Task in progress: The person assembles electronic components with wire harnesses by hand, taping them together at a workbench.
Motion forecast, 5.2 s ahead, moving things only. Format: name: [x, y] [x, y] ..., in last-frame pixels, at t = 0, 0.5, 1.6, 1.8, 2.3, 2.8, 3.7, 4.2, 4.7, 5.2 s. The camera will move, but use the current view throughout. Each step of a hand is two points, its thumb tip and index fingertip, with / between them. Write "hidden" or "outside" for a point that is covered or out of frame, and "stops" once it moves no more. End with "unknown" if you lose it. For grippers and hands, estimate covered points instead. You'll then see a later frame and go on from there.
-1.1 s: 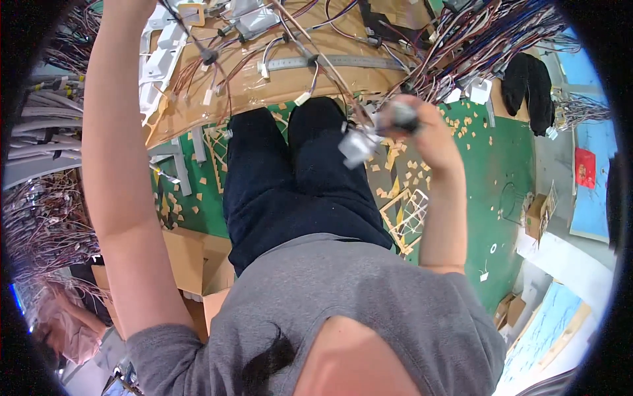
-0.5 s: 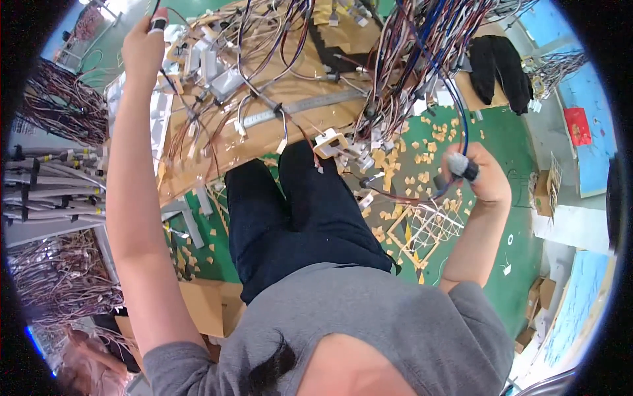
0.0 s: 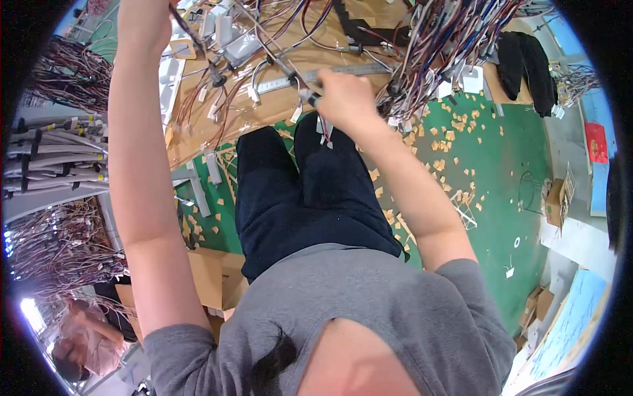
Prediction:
wire harness with red and white leads: [272, 54] [404, 73] [322, 84] [303, 118] [219, 96] [260, 127] [215, 149] [281, 155] [320, 168] [301, 168]
white plastic housing with tan foam rim: hidden [350, 213] hidden hidden [284, 213] [309, 211] [297, 208] [280, 228] [297, 248] [304, 259]
grey tape roll: [425, 151] [368, 128] hidden hidden hidden hidden hidden [330, 185] [321, 212] [328, 220]
left hand: outside [329, 154]/[312, 114] [288, 183]/[285, 174] [275, 199]/[267, 191] [213, 179]/[245, 179] [292, 232]/[280, 211] [260, 217]/[272, 188] [289, 240]/[282, 206] [308, 254]/[297, 230] [312, 261]/[291, 233]
right hand: [330, 93]/[329, 83] [375, 112]/[363, 113] [298, 171]/[294, 132] [295, 173]/[285, 153] [284, 236]/[284, 184] [294, 239]/[297, 176] [297, 232]/[294, 180] [345, 195]/[326, 177] [305, 232]/[307, 217] [307, 231]/[309, 230]

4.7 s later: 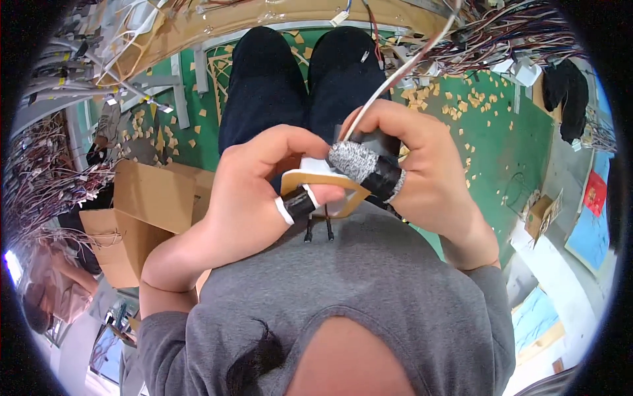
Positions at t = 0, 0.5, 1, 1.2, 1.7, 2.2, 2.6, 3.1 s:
wire harness with red and white leads: [386, 85] [353, 77] [374, 88] [366, 79] [363, 76] [341, 95] [335, 102] [358, 119]
white plastic housing with tan foam rim: [324, 184] [328, 201] [336, 199] [341, 200] [326, 197] [322, 199] [315, 205] [329, 221]
grey tape roll: [374, 144] [375, 156] [364, 148] [366, 167] [361, 164] hidden hidden hidden
left hand: [337, 195]/[327, 159] [332, 203]/[319, 162] [333, 189]/[337, 168] [339, 179]/[343, 168] [335, 164]/[331, 168] [313, 181]/[305, 183] [299, 187]/[295, 186] [311, 212]/[304, 212]
right hand: [345, 165]/[351, 145] [343, 164]/[345, 162] [382, 200]/[357, 166] [384, 198]/[344, 151] [397, 208]/[320, 121] [392, 199]/[373, 181] [390, 206]/[363, 192] [387, 218]/[366, 200]

